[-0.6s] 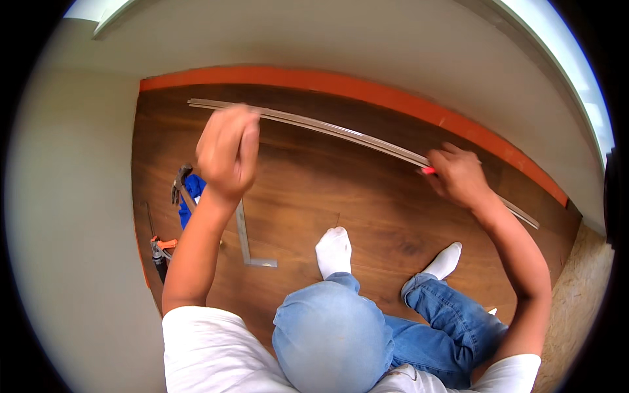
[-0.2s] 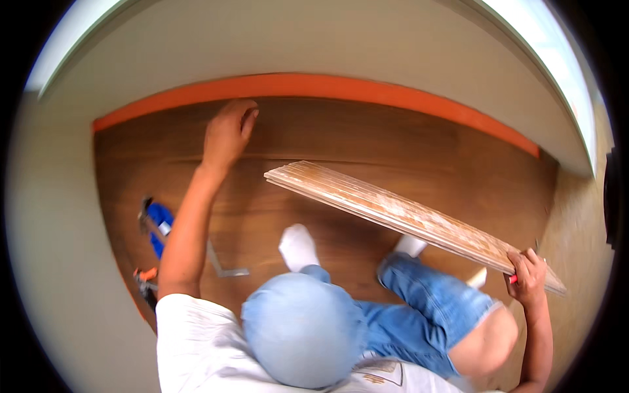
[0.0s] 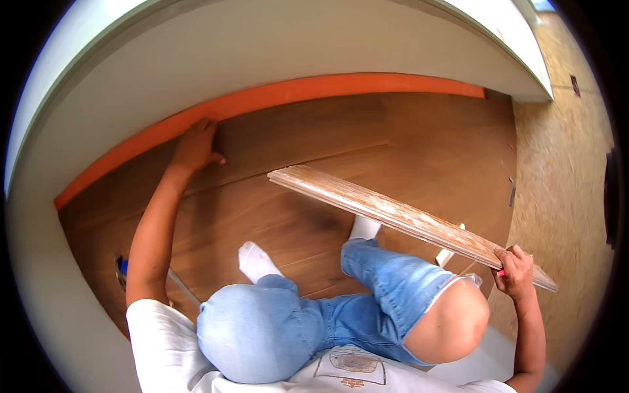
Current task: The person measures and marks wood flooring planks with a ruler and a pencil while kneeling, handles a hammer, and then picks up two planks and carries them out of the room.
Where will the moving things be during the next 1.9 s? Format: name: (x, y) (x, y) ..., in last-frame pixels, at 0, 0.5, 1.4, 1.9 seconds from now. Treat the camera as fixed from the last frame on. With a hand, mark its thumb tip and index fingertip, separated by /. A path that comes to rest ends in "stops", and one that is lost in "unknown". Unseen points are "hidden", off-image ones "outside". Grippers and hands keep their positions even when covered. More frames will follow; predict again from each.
wood flooring plank with whitish scuffs: (418, 222) (428, 231) (439, 344) outside
dark brown wood flooring plank: (251, 140) (251, 140) (339, 206) (337, 213)
red pencil: (501, 273) (477, 288) (440, 374) outside
left hand: (219, 155)/(213, 124) (203, 162)/(204, 120) (271, 226)/(266, 211) (249, 218)/(256, 184)
right hand: (499, 267)/(499, 250) (469, 283)/(476, 280) (428, 380)/(429, 382) outside

